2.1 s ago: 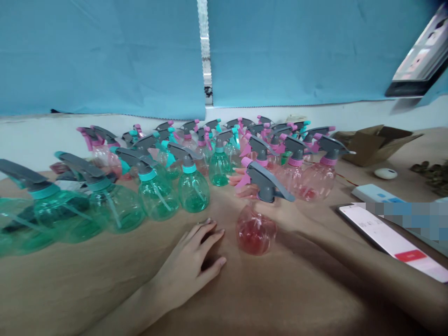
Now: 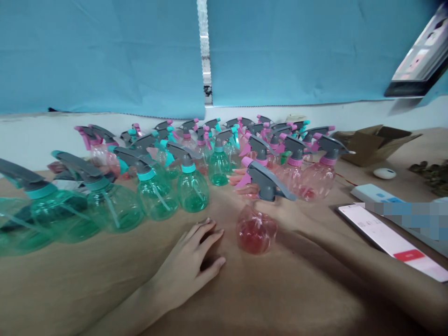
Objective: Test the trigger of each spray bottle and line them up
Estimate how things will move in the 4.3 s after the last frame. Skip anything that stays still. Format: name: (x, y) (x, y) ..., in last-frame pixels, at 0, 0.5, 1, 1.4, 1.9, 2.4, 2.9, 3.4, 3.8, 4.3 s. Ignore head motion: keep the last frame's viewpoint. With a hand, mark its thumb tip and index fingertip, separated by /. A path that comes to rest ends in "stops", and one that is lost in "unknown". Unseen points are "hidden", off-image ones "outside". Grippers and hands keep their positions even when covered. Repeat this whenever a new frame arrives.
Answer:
pink spray bottle with grey head: (259, 215) (259, 215) (259, 215) (260, 215) (259, 215) (261, 216) (258, 215) (258, 214) (257, 216) (237, 199)
right hand: (251, 205)/(239, 193) (250, 204)/(234, 179) (251, 205)/(235, 177) (251, 205)/(235, 178) (250, 203)/(238, 187) (252, 203)/(255, 205) (246, 205)/(241, 194) (243, 199)/(244, 199) (251, 228)/(253, 195) (233, 211)/(240, 185)

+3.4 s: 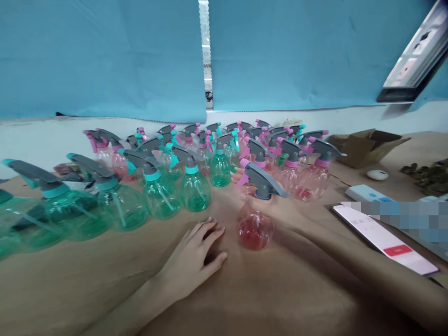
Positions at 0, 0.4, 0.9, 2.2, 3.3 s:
pink spray bottle with grey head: (257, 212) (256, 215) (235, 200) (222, 180) (226, 179)
pink spray bottle with grey head: (260, 163) (260, 163) (260, 163) (260, 163) (258, 176)
left hand: (222, 254)/(226, 231) (222, 253)/(224, 231) (212, 244)/(218, 232) (207, 241)/(215, 227) (209, 239)/(215, 225)
right hand: (244, 197)/(244, 198) (251, 222)/(253, 194) (235, 208)/(241, 185) (225, 187)/(234, 167) (249, 177)/(261, 171)

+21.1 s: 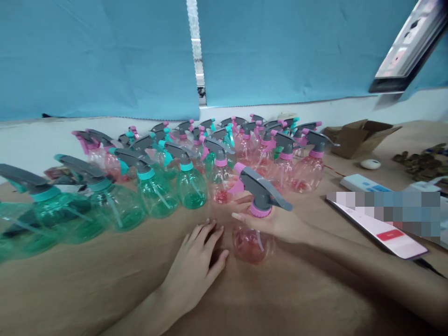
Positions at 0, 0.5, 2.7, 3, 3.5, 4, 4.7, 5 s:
pink spray bottle with grey head: (256, 223) (257, 223) (253, 227) (253, 228) (258, 193) (255, 175) (253, 171) (253, 170)
right hand: (236, 215)/(229, 211) (237, 214)/(232, 212) (240, 228)/(239, 195) (246, 251)/(258, 202) (255, 207)/(262, 181) (251, 182)/(260, 164) (248, 176)/(261, 164) (268, 179)/(273, 166)

